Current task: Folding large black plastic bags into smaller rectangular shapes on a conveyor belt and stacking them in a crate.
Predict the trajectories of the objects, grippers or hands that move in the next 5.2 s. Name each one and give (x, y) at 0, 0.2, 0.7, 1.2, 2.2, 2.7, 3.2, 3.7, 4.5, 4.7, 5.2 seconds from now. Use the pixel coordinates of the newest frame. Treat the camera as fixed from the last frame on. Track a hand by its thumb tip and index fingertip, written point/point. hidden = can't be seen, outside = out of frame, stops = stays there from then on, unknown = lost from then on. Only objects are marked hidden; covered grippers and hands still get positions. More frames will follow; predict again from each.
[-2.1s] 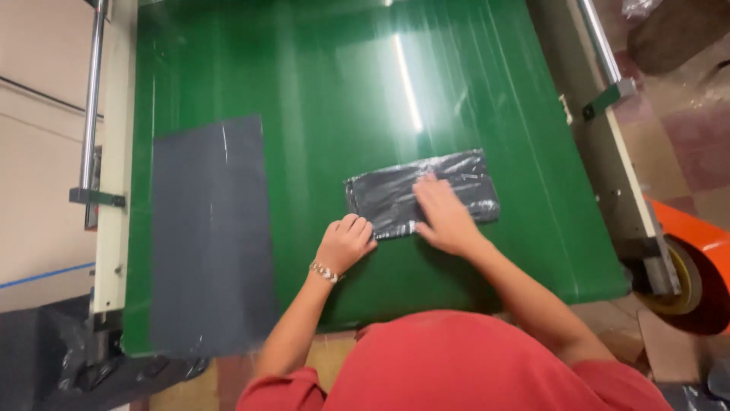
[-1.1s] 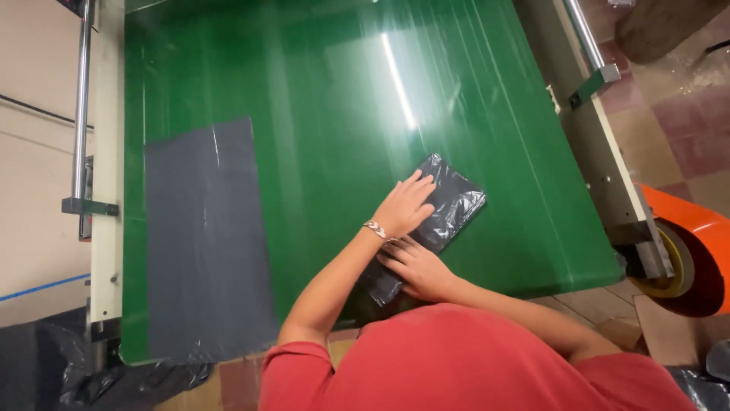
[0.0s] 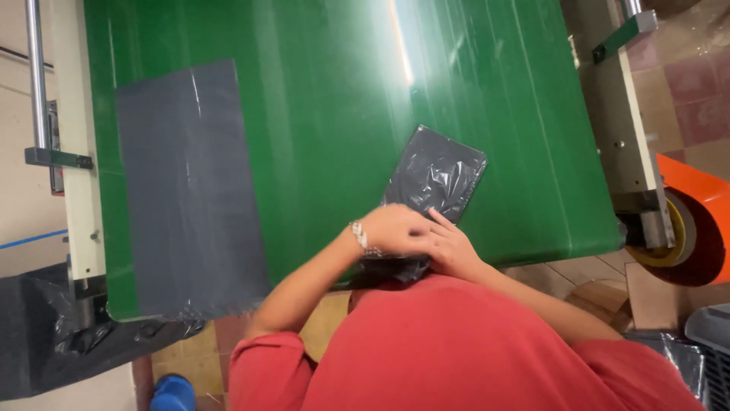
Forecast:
black plastic bag: (424, 203) (435, 190) (443, 166) (451, 170) (451, 170) (451, 170) (451, 170) (451, 170) (451, 170) (451, 170) (420, 166)
black plastic bag: (190, 192) (190, 192) (190, 192) (184, 198) (228, 144) (198, 161) (199, 164) (212, 197) (275, 180) (364, 174) (422, 159)
left hand: (433, 241)/(429, 238) (410, 150)/(421, 192) (371, 223)/(350, 202) (167, 316)/(163, 296) (145, 113)/(138, 109) (73, 140)/(125, 138) (144, 205)/(142, 202) (173, 195)/(188, 213) (222, 190)/(203, 192) (324, 173)/(309, 171) (414, 153)/(398, 149)
right hand: (416, 249)/(406, 239) (441, 227)/(436, 226) (432, 212)/(431, 197) (244, 307)/(223, 305) (231, 88)/(243, 65) (222, 165)/(196, 151) (222, 178)/(220, 175) (198, 237)/(193, 234) (280, 197)/(305, 181) (377, 195)/(404, 178) (450, 170)/(471, 146)

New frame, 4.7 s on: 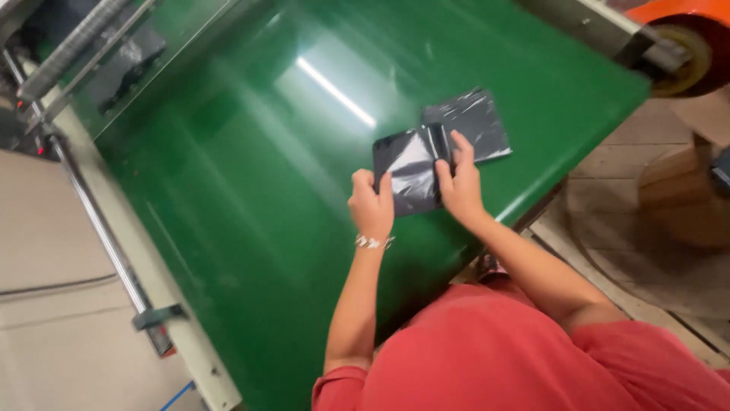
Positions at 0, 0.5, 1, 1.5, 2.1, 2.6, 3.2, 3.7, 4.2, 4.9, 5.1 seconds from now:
black plastic bag: (473, 123) (447, 142) (482, 126) (642, 152) outside hidden hidden hidden hidden hidden hidden
black plastic bag: (411, 169) (451, 133) (488, 118) (686, 141) outside hidden hidden hidden hidden hidden hidden
left hand: (388, 175)/(374, 183) (440, 128)/(424, 134) (472, 118)/(463, 107) (669, 136)/(674, 109) (640, 200)/(636, 192) (548, 257)/(537, 250) (216, 374)/(200, 383) (205, 326)/(176, 332) (202, 321)/(179, 330) (176, 332)/(149, 343) (245, 315)/(224, 316)
right hand: (440, 164)/(453, 136) (476, 124)/(479, 95) (501, 121)/(532, 66) outside outside outside (492, 262)/(488, 259) (453, 252)/(451, 252) (410, 252)/(408, 248) (454, 230)/(455, 219) (481, 197)/(483, 180)

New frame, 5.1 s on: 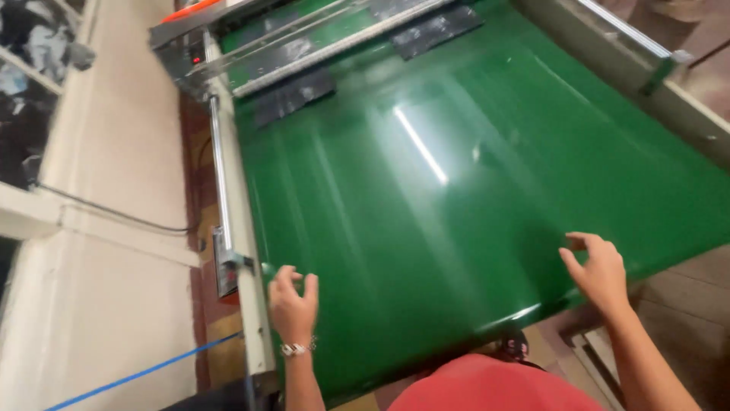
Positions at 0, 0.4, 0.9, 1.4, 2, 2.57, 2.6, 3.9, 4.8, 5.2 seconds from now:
black plastic bag: (431, 25) (431, 25) (431, 25) (540, 174) (554, 163) (521, 164) (521, 161) (530, 176) (527, 189) (546, 197)
left hand: (312, 277)/(296, 270) (517, 315)/(508, 291) (565, 311)/(565, 279) (590, 301)/(573, 271) (521, 208)/(528, 202) (460, 139)/(446, 131) (466, 138)/(454, 129) (462, 158)/(500, 149) (519, 222)/(489, 189) (552, 218)/(548, 224)
right hand: (563, 250)/(569, 236) (603, 215)/(616, 203) (640, 201)/(671, 187) (656, 219)/(675, 215) (684, 143)/(650, 161) (553, 94)/(555, 96) (551, 97)/(550, 95) (569, 140)/(567, 129) (557, 172)/(567, 139) (546, 239)/(542, 232)

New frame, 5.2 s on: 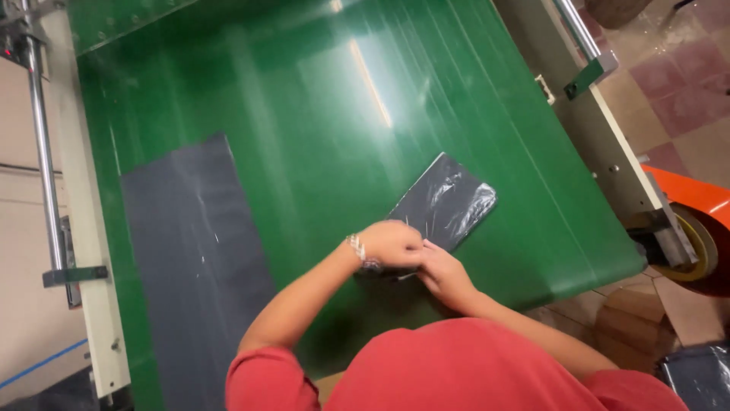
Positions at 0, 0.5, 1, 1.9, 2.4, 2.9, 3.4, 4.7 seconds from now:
black plastic bag: (433, 215) (455, 201) (442, 205) stops
black plastic bag: (196, 274) (196, 274) (221, 256) (243, 198) (250, 201) (237, 223) (243, 226) (248, 243)
left hand: (421, 254)/(420, 256) (428, 194)/(406, 191) (273, 403)/(247, 355) (99, 191)/(123, 190) (177, 196)/(166, 184) (104, 227)/(146, 211) (175, 219)/(167, 200) (206, 302)/(206, 290)
right hand: (417, 269)/(416, 260) (474, 217)/(474, 216) (310, 390)/(263, 366) (210, 162)/(216, 157) (228, 156)/(232, 132) (212, 227)/(196, 223) (209, 213)/(204, 201) (200, 312)/(186, 298)

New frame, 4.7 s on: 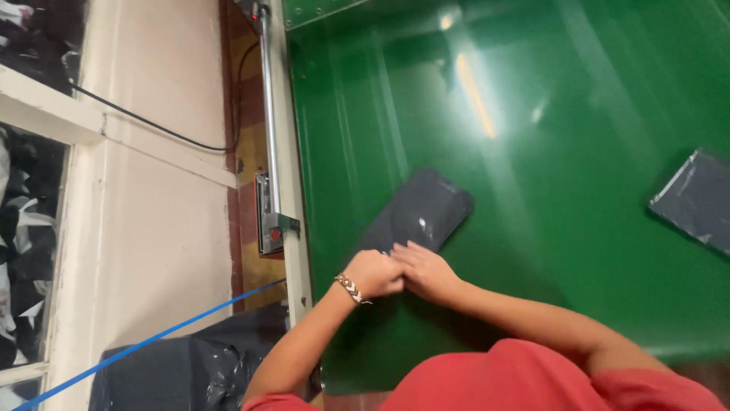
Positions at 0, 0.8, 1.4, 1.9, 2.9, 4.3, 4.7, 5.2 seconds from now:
black plastic bag: (696, 200) (696, 200) (695, 206) (675, 205) outside outside outside hidden
black plastic bag: (411, 225) (455, 245) outside (706, 203) outside outside outside hidden
left hand: (398, 271)/(397, 260) (440, 237)/(429, 235) (703, 187)/(672, 185) (705, 186)/(672, 177) outside outside outside outside
right hand: (400, 279)/(391, 261) (470, 249)/(474, 239) outside outside outside outside outside unknown

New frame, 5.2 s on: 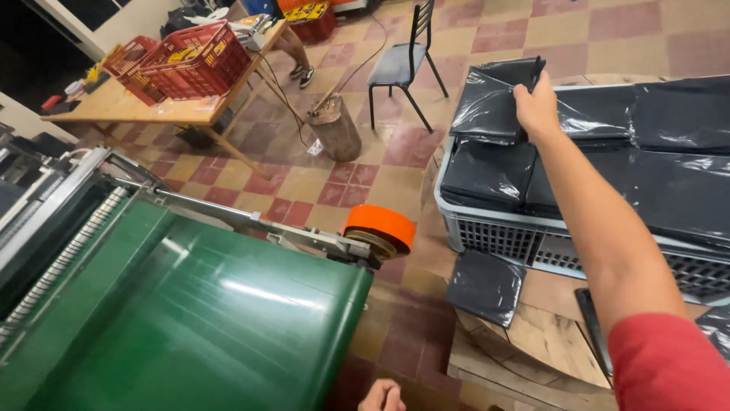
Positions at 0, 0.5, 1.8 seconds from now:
right hand: (520, 90)/(523, 76) (477, 113)/(482, 90) outside

